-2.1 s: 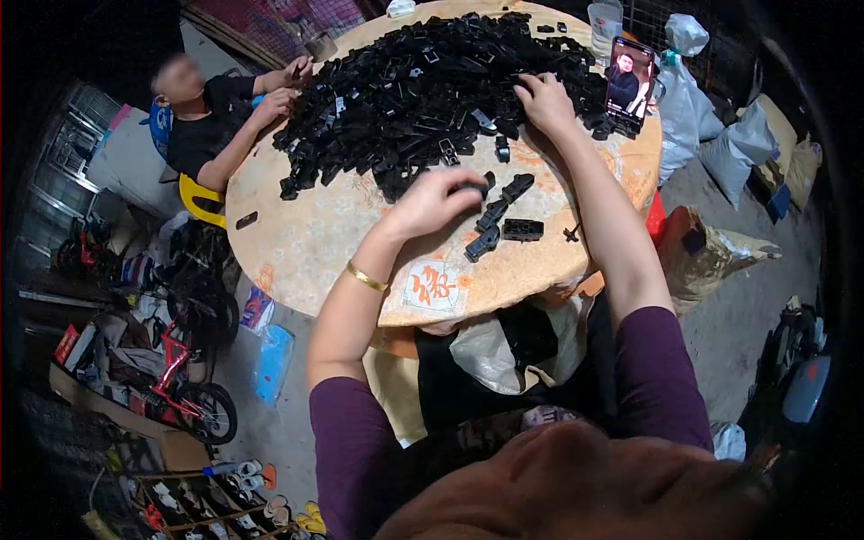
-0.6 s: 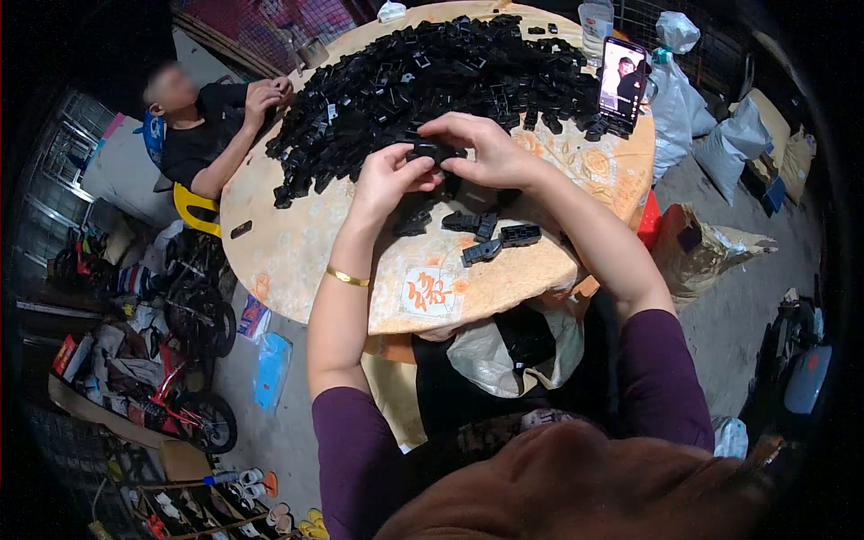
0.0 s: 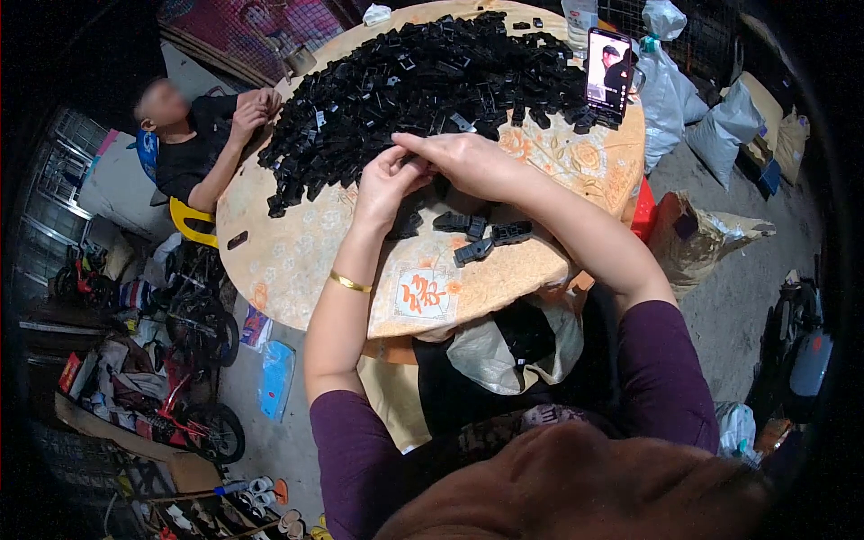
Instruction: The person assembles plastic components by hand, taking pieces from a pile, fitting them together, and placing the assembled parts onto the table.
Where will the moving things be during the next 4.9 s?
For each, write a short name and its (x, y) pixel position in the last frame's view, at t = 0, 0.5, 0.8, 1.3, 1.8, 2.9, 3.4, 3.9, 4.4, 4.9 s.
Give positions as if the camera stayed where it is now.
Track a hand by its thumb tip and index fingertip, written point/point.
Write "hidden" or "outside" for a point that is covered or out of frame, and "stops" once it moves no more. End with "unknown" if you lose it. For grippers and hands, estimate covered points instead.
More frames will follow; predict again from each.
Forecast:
black plastic buckle: (410, 159) (472, 215) (480, 222) (480, 222) (480, 222) (480, 222) (480, 222) hidden hidden hidden
black plastic buckle: hidden hidden hidden (395, 193) (385, 156) (393, 141) (386, 151) (465, 193) (456, 198) (456, 198)
small black plastic insert: hidden hidden hidden (471, 97) (434, 109) (413, 136) hidden hidden hidden hidden
black plastic buckle: hidden hidden hidden hidden hidden hidden hidden hidden (447, 178) (413, 154)
small black plastic insert: hidden hidden hidden hidden hidden hidden hidden hidden (452, 107) (420, 137)
left hand: (426, 162)/(426, 150) (473, 233)/(483, 201) (430, 204)/(410, 169) (417, 200)/(415, 175) (388, 140)/(398, 134) (406, 148)/(402, 131) (407, 147)/(394, 127) (473, 206)/(477, 167) (445, 185)/(441, 171) (410, 152)/(411, 141)
right hand: (435, 166)/(403, 141) (540, 97)/(552, 77) (567, 125)/(585, 97) (481, 125)/(480, 113) (440, 116)/(432, 98) (421, 146)/(413, 124) (415, 150)/(409, 109) (486, 122)/(503, 115) (457, 119)/(451, 96) (426, 142)/(424, 128)

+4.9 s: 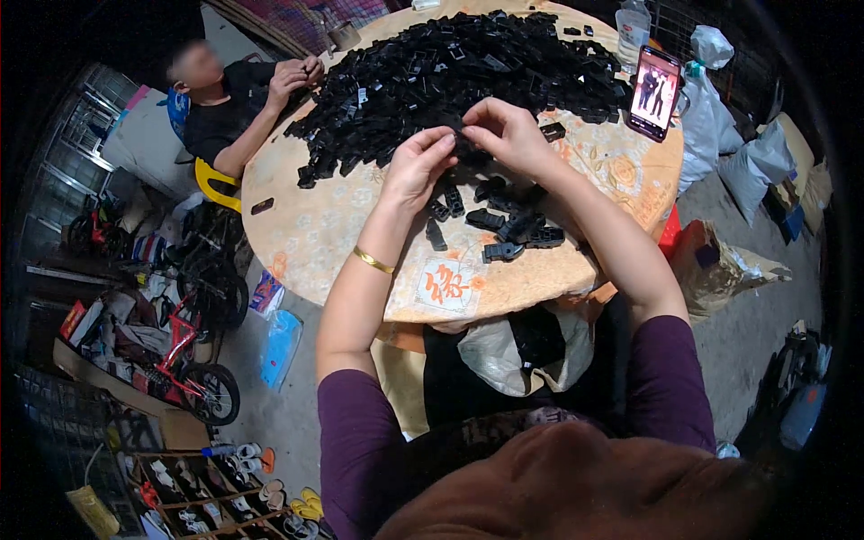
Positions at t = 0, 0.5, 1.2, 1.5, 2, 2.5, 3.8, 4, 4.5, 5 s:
black plastic buckle: (452, 143) (452, 124) (442, 137) (502, 196) (504, 201) hidden hidden hidden hidden hidden
black plastic buckle: hidden hidden hidden hidden (484, 185) (473, 189) (456, 147) (452, 141) (457, 141) (495, 208)
small black plastic insert: hidden hidden hidden hidden (520, 108) (491, 147) (466, 141) hidden hidden hidden
left hand: (450, 141)/(451, 130) (457, 143)/(448, 118) (454, 135)/(441, 110) (505, 207)/(514, 162) (491, 189)/(486, 178) (465, 193)/(471, 176) (463, 158)/(457, 142) (456, 149)/(453, 135) (461, 150)/(453, 121) (449, 207)/(445, 184)
right hand: (467, 132)/(466, 118) (467, 127)/(464, 122) (454, 148)/(462, 117) (523, 106)/(520, 94) (527, 120)/(516, 105) (502, 158)/(481, 135) (477, 150)/(466, 131) (470, 147)/(460, 131) (469, 150)/(462, 125) (496, 205)/(486, 197)

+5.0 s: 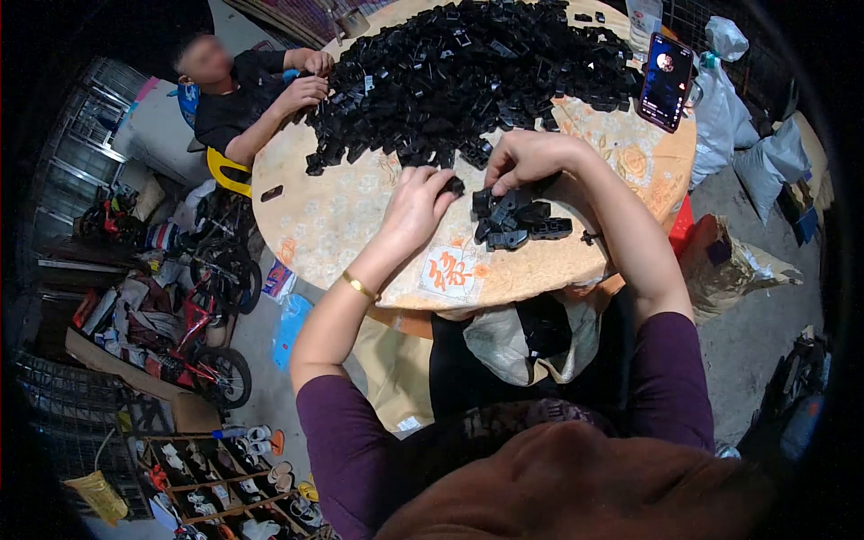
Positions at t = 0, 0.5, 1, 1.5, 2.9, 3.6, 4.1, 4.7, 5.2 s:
black plastic buckle: (454, 186) (470, 133) (435, 123) (438, 125) (453, 127) (463, 236) stops
small black plastic insert: hidden hidden (528, 86) (503, 90) (474, 123) hidden hidden hidden hidden
black plastic buckle: hidden hidden hidden hidden hidden (454, 125) (464, 117) (470, 144) (453, 135)
small black plastic insert: hidden hidden hidden hidden hidden (482, 154) (481, 104) (465, 124) hidden
left hand: (454, 195)/(450, 172) (474, 142)/(470, 132) (437, 117)/(443, 108) (448, 119)/(447, 109) (468, 133)/(467, 116) (461, 134)/(457, 108) (454, 116)/(457, 94) (474, 148)/(473, 116) (459, 130)/(439, 89)
right hand: (501, 193)/(492, 185) (528, 143)/(533, 125) (527, 94)/(524, 78) (517, 101)/(504, 82) (476, 128)/(461, 107) (491, 162)/(491, 150) (481, 108)/(481, 96) (472, 133)/(471, 112) (462, 144)/(457, 125)

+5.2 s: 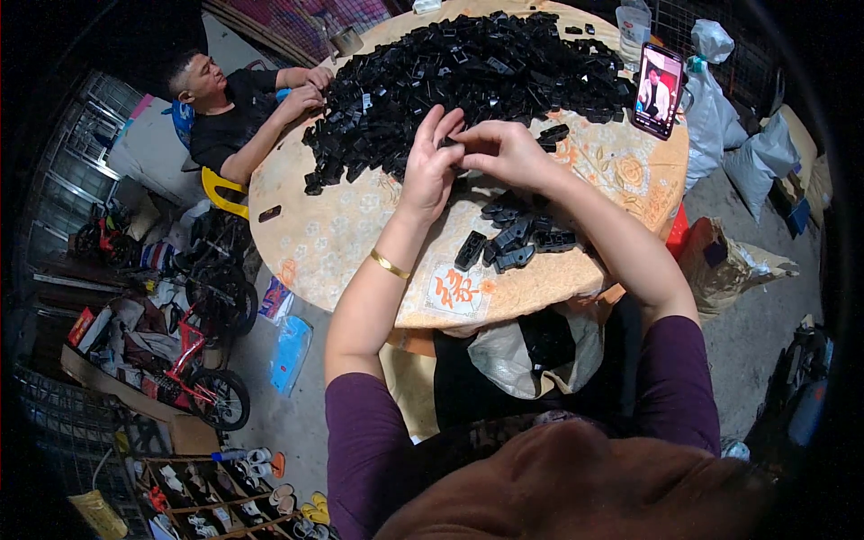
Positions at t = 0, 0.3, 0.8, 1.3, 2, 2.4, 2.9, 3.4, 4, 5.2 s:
black plastic buckle: (455, 151) (461, 165) (459, 195) (457, 226) stops
black plastic buckle: hidden hidden hidden (459, 183) (455, 139) (446, 133) (452, 145) (481, 230) stops
small black plastic insert: hidden hidden hidden (500, 104) (472, 133) (462, 132) hidden hidden hidden hidden
black plastic buckle: hidden hidden hidden hidden hidden hidden hidden (432, 182) (448, 145) (451, 150)
small black plastic insert: hidden hidden hidden hidden hidden hidden hidden (603, 89) (474, 114) (464, 148)
left hand: (462, 146)/(440, 106) (460, 137)/(437, 99) (507, 197)/(526, 173) (459, 190)/(457, 171) (459, 150)/(463, 132) (447, 137)/(443, 121) (468, 154)/(462, 125) (440, 205)/(440, 174) (458, 156)/(448, 135) (458, 161)/(453, 140)
right hand: (464, 160)/(459, 141) (461, 161)/(455, 167) (523, 101)/(529, 80) (498, 112)/(494, 97) (478, 143)/(466, 123) (466, 148)/(463, 122) (474, 143)/(468, 104) (608, 94)/(613, 88) (481, 128)/(472, 98) (469, 155)/(450, 135)

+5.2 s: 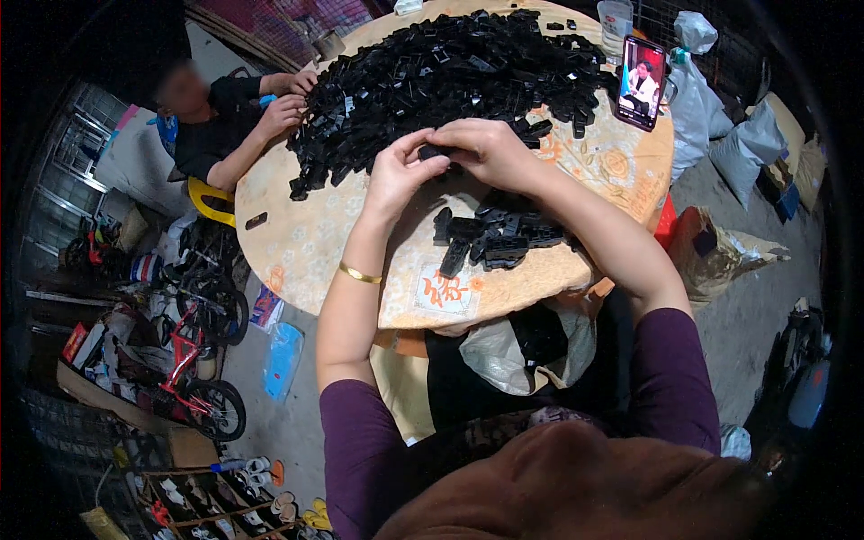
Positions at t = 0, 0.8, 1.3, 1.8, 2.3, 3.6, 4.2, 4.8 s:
black plastic buckle: (435, 150) (476, 208) (475, 214) hidden hidden hidden hidden hidden
black plastic buckle: hidden hidden (435, 162) (431, 165) (445, 136) (445, 178) hidden hidden
small black plastic insert: hidden hidden (570, 89) (483, 106) (458, 134) hidden hidden hidden
black plastic buckle: hidden hidden hidden hidden hidden hidden (384, 149) (438, 139)
small black plastic insert: hidden hidden hidden hidden hidden hidden (481, 106) (452, 137)
left hand: (442, 160)/(436, 140) (483, 206)/(491, 190) (436, 167)/(428, 149) (425, 176)/(429, 157) (435, 144)/(444, 131) (450, 176)/(440, 140) (409, 162)/(397, 147) (449, 149)/(444, 129)
right hand: (453, 154)/(432, 135) (560, 84)/(573, 85) (573, 100)/(569, 92) (487, 110)/(473, 93) (459, 129)/(450, 128) (554, 113)/(568, 91) (485, 119)/(482, 99) (455, 139)/(445, 130)

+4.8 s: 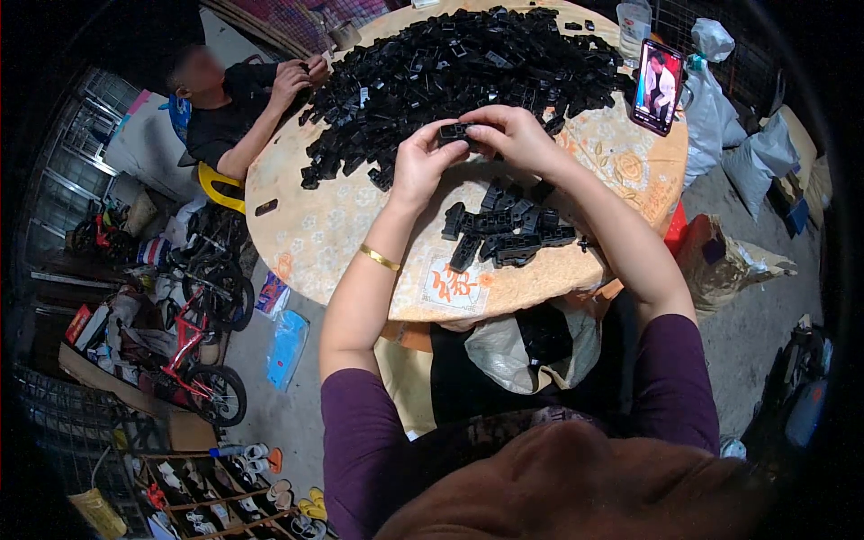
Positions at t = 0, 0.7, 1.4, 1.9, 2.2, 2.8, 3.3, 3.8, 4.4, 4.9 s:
black plastic buckle: (454, 132) (473, 169) hidden hidden hidden hidden hidden hidden hidden hidden
black plastic buckle: hidden hidden hidden (475, 98) (462, 120) (461, 118) (456, 125) (494, 185) (486, 195) (486, 195)
small black plastic insert: hidden hidden (548, 78) (501, 91) (478, 117) hidden hidden hidden hidden hidden
left hand: (464, 143)/(460, 122) (485, 179)/(481, 143) (473, 146)/(454, 125) (483, 119)/(471, 101) (473, 132)/(460, 113) (466, 125)/(466, 110) (470, 128)/(472, 113) (502, 181)/(507, 160) (491, 154)/(484, 138) (485, 148)/(478, 129)
right hand: (470, 133)/(460, 124) (586, 87)/(578, 69) (547, 88)/(552, 76) (509, 96)/(498, 84) (482, 122)/(469, 105) (480, 122)/(475, 104) (477, 134)/(469, 113) (579, 79)/(581, 62) (549, 85)/(563, 90) (563, 92)/(579, 93)

